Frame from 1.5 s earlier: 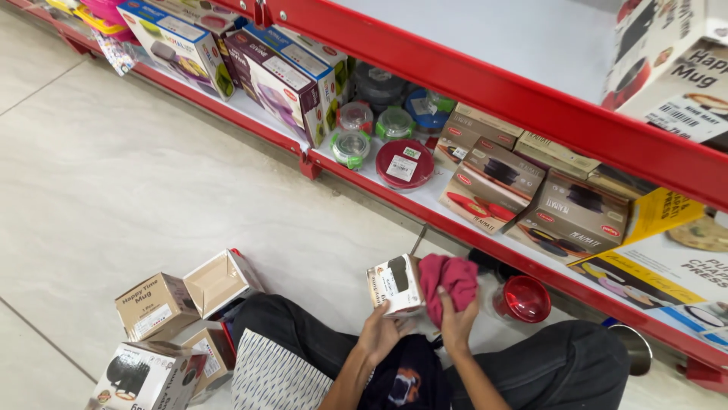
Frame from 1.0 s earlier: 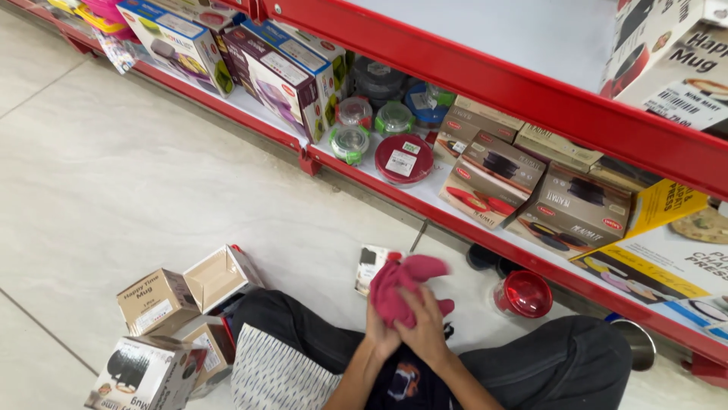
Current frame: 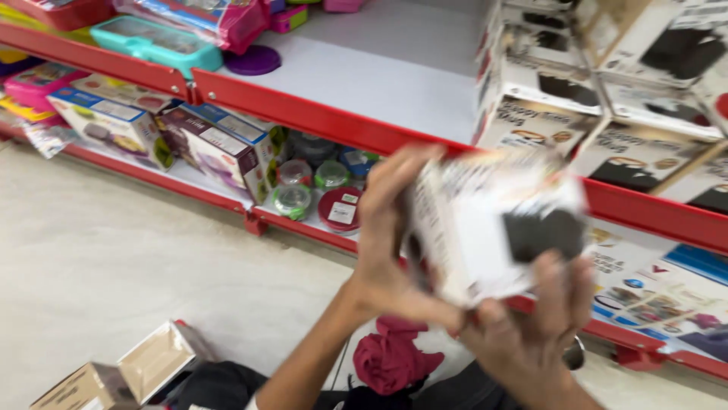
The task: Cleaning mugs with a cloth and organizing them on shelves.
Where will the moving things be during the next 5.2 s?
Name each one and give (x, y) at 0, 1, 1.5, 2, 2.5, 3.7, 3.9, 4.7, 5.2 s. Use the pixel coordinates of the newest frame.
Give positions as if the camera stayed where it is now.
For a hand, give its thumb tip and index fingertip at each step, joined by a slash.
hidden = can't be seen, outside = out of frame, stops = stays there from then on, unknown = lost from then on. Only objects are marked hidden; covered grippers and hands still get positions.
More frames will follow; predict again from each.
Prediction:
pink cloth: (392, 358) (392, 358) (392, 358) (392, 358) (392, 358) (378, 364) (387, 368) (321, 288) (395, 317)
Happy Time Mug box: (498, 225) outside outside outside hidden hidden hidden hidden hidden
Happy Time Mug box: (165, 360) (165, 360) (165, 360) (165, 360) (165, 360) (335, 313) (347, 321) (345, 334) (358, 330)
left hand: (479, 316)/(413, 167) (552, 64)/(522, 28) (536, 55)/(524, 28) (499, 85)/(519, 29) (242, 311)/(225, 293) (348, 339)/(304, 287) (352, 360)/(319, 297) (361, 367)/(324, 318) (384, 386)/(364, 338)
right hand: (446, 296)/(492, 298) (535, 30)/outside (568, 3)/outside (514, 106)/(534, 38) (249, 323)/(214, 303) (382, 352)/(389, 305) (390, 346)/(390, 333) (332, 279)/(340, 268) (411, 299)/(405, 293)

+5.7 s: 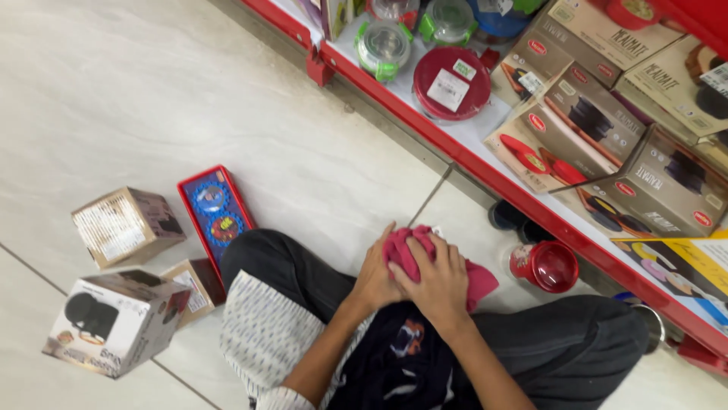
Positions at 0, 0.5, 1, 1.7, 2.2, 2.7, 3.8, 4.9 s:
pink cloth: (427, 260) (435, 274) (474, 240) (432, 263) (456, 232) (395, 259) (442, 269) (442, 269)
Happy Time Mug box: (419, 241) (418, 244) (407, 244) (398, 243) (429, 284) (372, 222) outside hidden
left hand: (418, 299)/(399, 228) (414, 287)/(403, 236) (417, 297)/(403, 241) (412, 283)/(376, 219) (400, 286)/(410, 246) (354, 240)/(395, 235) outside outside
right hand: (394, 265)/(412, 237) (405, 287)/(414, 259) (471, 235)/(491, 218) (409, 274)/(416, 251) (450, 224)/(453, 210) (384, 279)/(396, 256) outside unknown

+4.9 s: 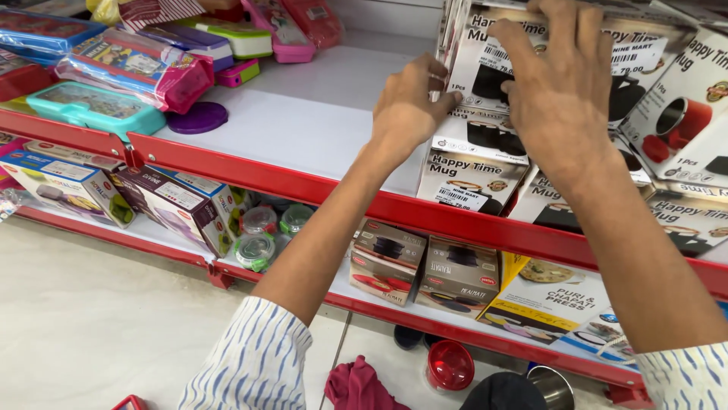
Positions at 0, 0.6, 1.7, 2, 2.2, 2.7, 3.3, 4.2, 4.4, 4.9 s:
pink cloth: (362, 387) (362, 387) (362, 387) (361, 392) (359, 375) (317, 353) (349, 398) (321, 388) outside outside
Happy Time Mug box: outside outside (284, 384) (295, 389) (300, 388) (306, 390) outside outside (317, 396) (316, 409)
left hand: (457, 95)/(440, 79) (234, 390)/(216, 361) outside/(230, 389) outside/(254, 382) outside/(257, 384) outside/(269, 389) outside/(305, 402) outside/(283, 393) outside/(292, 394) outside/(292, 394)
right hand: (514, 89)/(507, 44) (230, 380)/(204, 359) (313, 396)/(313, 356) outside/(352, 355) (349, 376)/(370, 340) (312, 349)/(315, 328) (349, 393)/(357, 370) outside/(309, 381) outside outside/(330, 381)

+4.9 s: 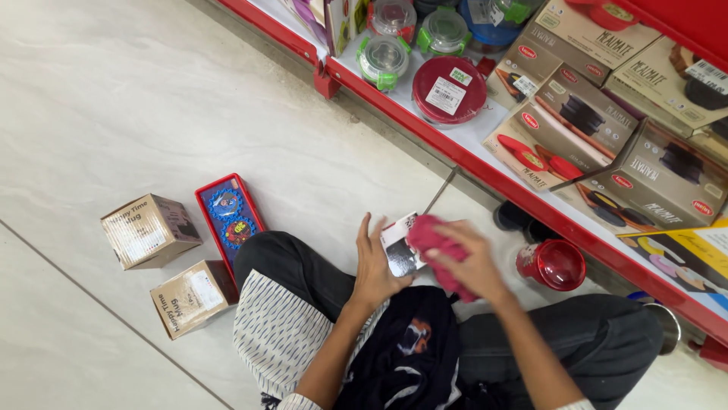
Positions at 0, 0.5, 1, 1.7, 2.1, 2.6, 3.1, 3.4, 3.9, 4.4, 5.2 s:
pink cloth: (439, 251) (436, 237) (412, 242) (432, 257) (428, 249) (456, 242) (478, 257) stops
Happy Time Mug box: (404, 245) (397, 246) (399, 261) (396, 234) (405, 259) (418, 246) (418, 258) (539, 235) hidden hidden hidden
left hand: (419, 281)/(387, 224) (414, 281)/(376, 222) (420, 285)/(373, 226) (402, 260)/(376, 228) (424, 298)/(384, 237) (425, 274)/(382, 234) (413, 266)/(389, 234) (520, 288)/(492, 206) unknown
right hand: (431, 255)/(432, 227) (406, 258)/(396, 236) (415, 255)/(422, 228) (398, 291)/(381, 261) (423, 266)/(426, 234) (452, 218)/(452, 209) (449, 274)/(440, 233) (574, 277)/(589, 247) unknown

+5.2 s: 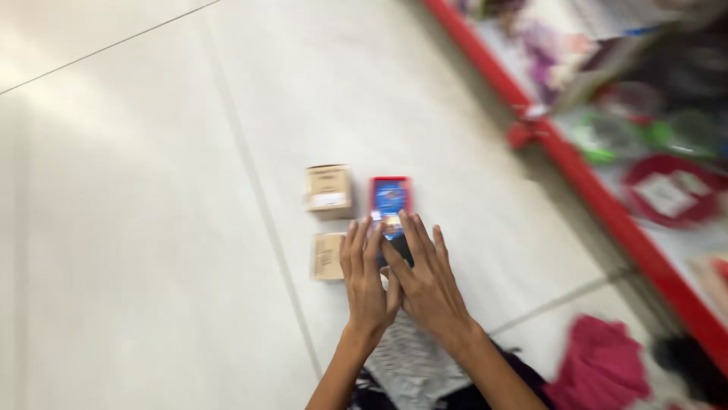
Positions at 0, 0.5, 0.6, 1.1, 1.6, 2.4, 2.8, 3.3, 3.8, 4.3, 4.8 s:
pink cloth: (599, 367) (599, 367) (599, 367) (599, 367) (559, 346) (563, 322) (533, 298) (564, 308) (506, 314) (529, 328) (540, 351)
Happy Time Mug box: (331, 256) (327, 243) (352, 224) (520, 283) (524, 300) (532, 297) (511, 270) (503, 299) (492, 267) (521, 280) (543, 235)
left hand: (389, 264)/(375, 225) (320, 259)/(304, 240) (325, 273)/(326, 244) (505, 302)/(495, 259) (501, 326)/(500, 256) (516, 333)/(506, 270) (493, 288)/(474, 266) (463, 268)/(499, 287) (455, 267)/(490, 285) (472, 279)/(531, 314) (500, 299)/(483, 279)
right hand: (393, 270)/(384, 231) (336, 278)/(348, 219) (358, 283)/(399, 219) (534, 311)/(562, 287) (556, 343)/(597, 309) (546, 347)/(548, 312) (500, 319)/(511, 289) (552, 290)/(550, 272) (494, 319)/(513, 301) (531, 321)/(540, 305) (532, 324)/(587, 289)

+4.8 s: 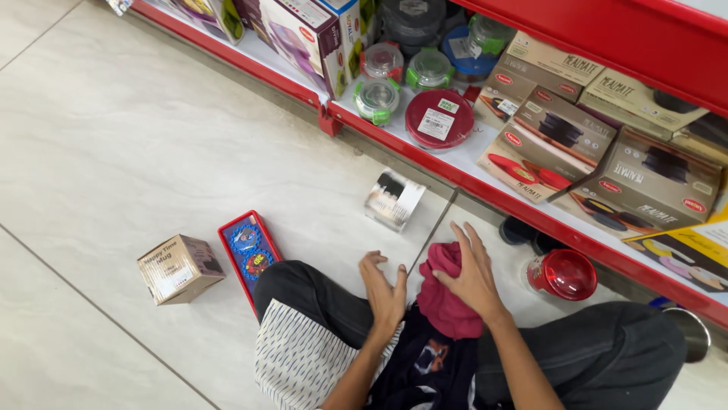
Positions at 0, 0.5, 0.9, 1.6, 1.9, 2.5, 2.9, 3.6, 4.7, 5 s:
pink cloth: (447, 294) (449, 304) (449, 304) (441, 303) (456, 272) (413, 251) (453, 250) (701, 317) stops
Happy Time Mug box: (395, 199) (395, 199) (395, 199) (403, 236) (404, 244) (405, 267) (409, 254) (476, 264) hidden hidden
left hand: (403, 267)/(383, 257) (390, 240)/(363, 209) (391, 231)/(369, 204) (412, 254)/(379, 227) (420, 271)/(380, 242) (431, 284)/(396, 251) (411, 261)/(387, 253) (456, 265)/(439, 208) unknown
right hand: (434, 274)/(455, 223) (397, 260)/(426, 214) (429, 250)/(452, 210) (431, 274)/(445, 232) (462, 265)/(485, 237) (420, 255)/(422, 231) (462, 251)/(475, 234) (516, 290)/(529, 253) unknown

